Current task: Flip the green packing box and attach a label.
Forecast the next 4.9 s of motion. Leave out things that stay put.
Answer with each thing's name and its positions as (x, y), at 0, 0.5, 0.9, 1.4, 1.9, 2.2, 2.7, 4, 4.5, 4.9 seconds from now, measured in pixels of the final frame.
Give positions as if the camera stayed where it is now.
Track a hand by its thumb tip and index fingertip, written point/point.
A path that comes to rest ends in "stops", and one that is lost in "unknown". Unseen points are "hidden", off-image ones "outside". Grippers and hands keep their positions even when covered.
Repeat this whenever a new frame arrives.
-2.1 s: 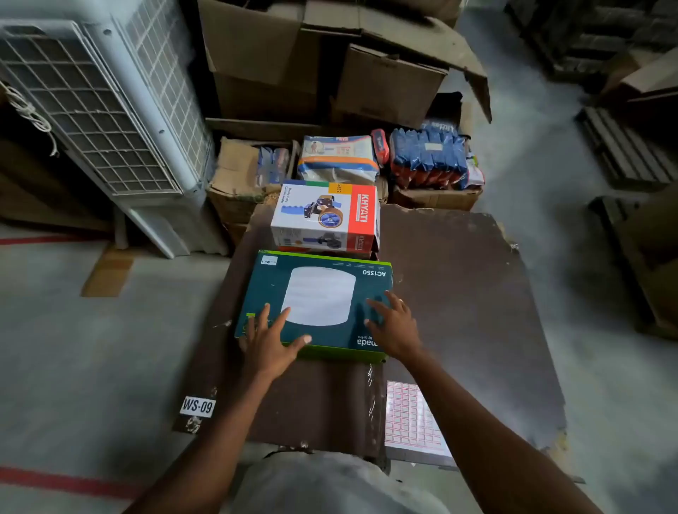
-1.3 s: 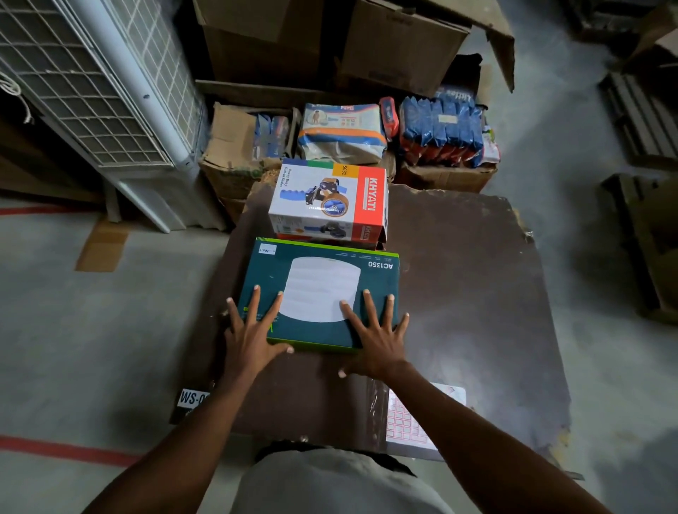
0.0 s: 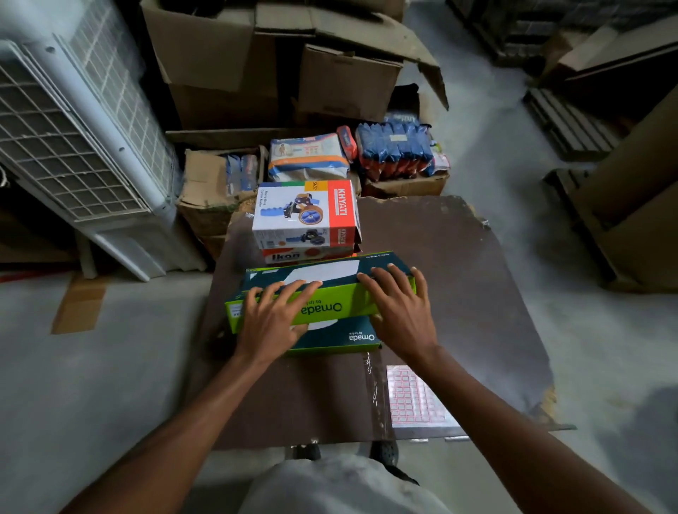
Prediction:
green Omada Wi-Fi box: (321, 291) (416, 249) (477, 275) (493, 278) (505, 288) (504, 286) (493, 283) (503, 281) stops
left hand: (304, 332)/(314, 282) (379, 291)/(363, 241) (436, 301)/(415, 256) (448, 288)/(431, 248) (493, 263)/(489, 211) (489, 260)/(488, 221) (475, 255)/(500, 232) (475, 263)/(502, 244) stops
right hand: (372, 318)/(365, 273) (452, 264)/(536, 228) (515, 268)/(556, 232) (530, 279)/(540, 255) (535, 286)/(564, 242) (517, 274)/(537, 228) (514, 273)/(520, 234) (456, 383)/(455, 378) (452, 384)/(448, 366) (453, 379)/(456, 369)

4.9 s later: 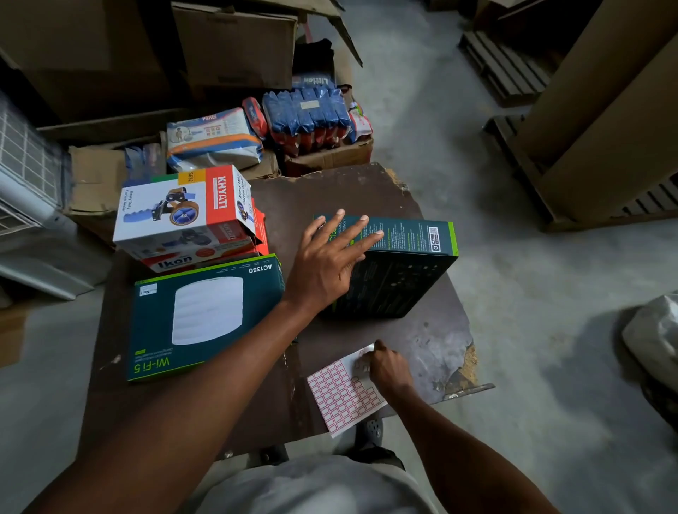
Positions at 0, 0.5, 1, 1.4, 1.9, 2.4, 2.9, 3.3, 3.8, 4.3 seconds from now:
green Omada Wi-Fi box: (381, 263) (381, 261) (378, 263) (373, 264) (375, 265) (373, 264) (374, 267) (368, 269) (376, 262) (404, 251)
left hand: (353, 249)/(374, 223) (353, 248)/(373, 223) (352, 249)/(372, 229) (350, 251)/(373, 228) (353, 247)/(374, 226) (351, 240)/(368, 220) (352, 249)/(367, 227) (348, 256)/(359, 223) (348, 274)/(314, 230) (368, 257)/(354, 223)
right hand: (372, 362)/(375, 351) (372, 356)/(370, 328) (404, 248)/(408, 242) (390, 255)/(389, 249) (382, 244)/(383, 240) (385, 243)/(386, 232) (388, 247)/(388, 238) (374, 254)/(381, 217) (364, 258)/(366, 206) (435, 245)/(452, 196)

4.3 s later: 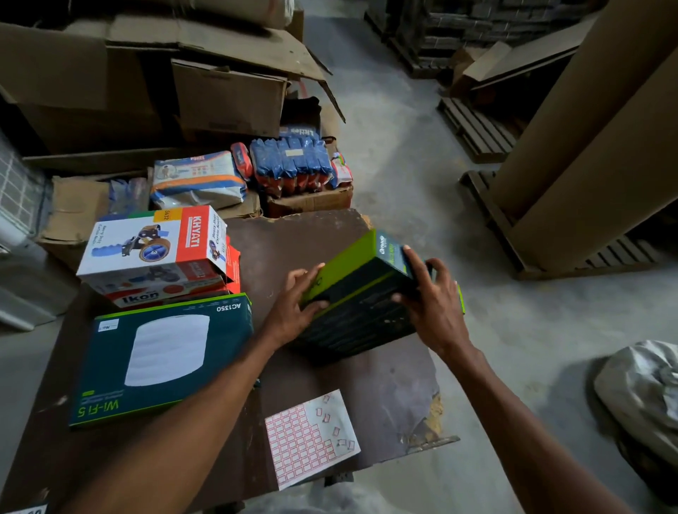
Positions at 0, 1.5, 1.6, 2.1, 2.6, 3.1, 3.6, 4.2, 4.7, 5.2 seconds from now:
green Omada Wi-Fi box: (366, 297) (359, 316) (357, 315) (331, 284) (338, 293) (341, 286) (339, 291) stops
left hand: (331, 302)/(321, 268) (318, 316)/(285, 268) (311, 317)/(276, 273) (296, 281)/(284, 243) (332, 278)/(343, 240) (326, 270)/(340, 249) (330, 273)/(342, 253) (331, 276)/(341, 256) stops
right hand: (394, 293)/(409, 248) (347, 317)/(340, 280) (348, 320)/(339, 281) (366, 294)/(375, 254) (355, 291)/(360, 250) (337, 360)/(332, 348) (330, 420)/(328, 414) (326, 415)/(324, 406) (326, 418)/(325, 412) (338, 367)/(337, 371)

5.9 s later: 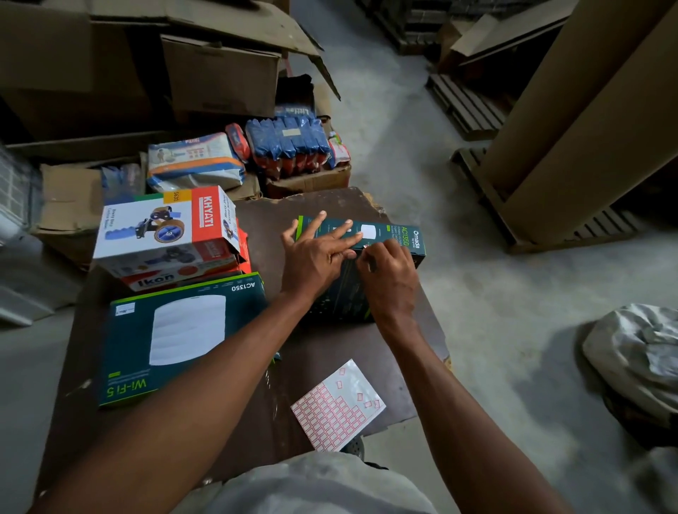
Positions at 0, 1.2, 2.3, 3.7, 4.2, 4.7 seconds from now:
green Omada Wi-Fi box: (352, 267) (354, 269) (349, 267) (366, 278) (369, 274) (370, 285)
left hand: (351, 251)/(358, 231) (345, 251)/(353, 227) (336, 256)/(287, 204) (346, 281)/(322, 243) (346, 296)/(330, 260) (335, 321)/(331, 286)
right hand: (361, 260)/(370, 263) (371, 251)/(375, 236) (363, 261)/(359, 216) (409, 288)/(402, 251) (405, 270)/(413, 251) (412, 311)/(408, 276)

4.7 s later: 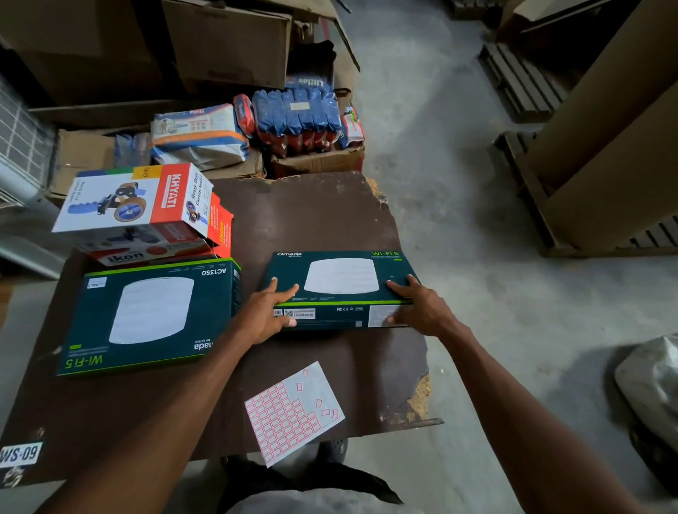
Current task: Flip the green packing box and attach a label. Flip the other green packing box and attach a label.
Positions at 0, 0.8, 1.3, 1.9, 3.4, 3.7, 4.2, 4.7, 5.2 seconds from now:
green Omada Wi-Fi box: (150, 313) (150, 313) (150, 313) (150, 313) (150, 313) (152, 312) (163, 312) (161, 311) (135, 313)
left hand: (293, 323)/(296, 283) (305, 327)/(294, 292) (312, 319)/(301, 286) (312, 319)/(302, 285) (218, 370)/(204, 337) (145, 371)/(135, 340) (132, 375)/(120, 334) (118, 368)/(107, 331) (79, 344)/(68, 311)
right hand: (383, 321)/(388, 280) (389, 298)/(399, 279) (400, 287)/(402, 264) (398, 288)/(401, 263) (256, 348)/(263, 323) (194, 361)/(204, 326) (192, 374)/(193, 315) (198, 358)/(190, 318) (151, 304)/(166, 282)

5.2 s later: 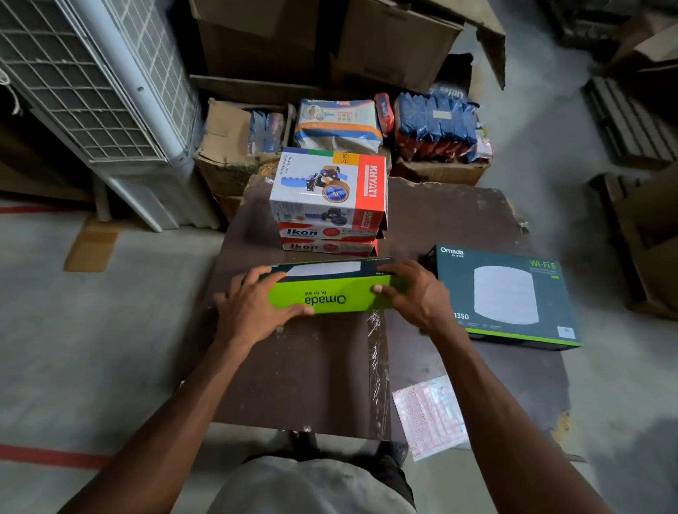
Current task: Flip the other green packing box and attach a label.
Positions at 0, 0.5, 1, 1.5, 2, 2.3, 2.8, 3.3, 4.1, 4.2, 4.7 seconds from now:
green Omada Wi-Fi box: (326, 288) (323, 277) (311, 262) (343, 255) (358, 268) (366, 266) (370, 259) (367, 258) (374, 261) stops
left hand: (311, 308)/(284, 275) (307, 303)/(292, 258) (363, 274)/(358, 223) (336, 249)/(323, 207) (375, 252)/(378, 203) (373, 250)/(375, 208) (372, 242)/(376, 211) (375, 237)/(378, 207) (375, 245)/(379, 214) (375, 246)/(379, 215) (375, 249)/(378, 219)
right hand: (373, 286)/(378, 267) (378, 297)/(378, 246) (367, 273)/(381, 217) (392, 248)/(407, 197) (383, 253)/(389, 205) (393, 255)/(393, 212) (445, 268)/(446, 245) (464, 395)/(455, 390) (449, 392)/(444, 399) (448, 390)/(442, 395) (446, 385)/(438, 386)

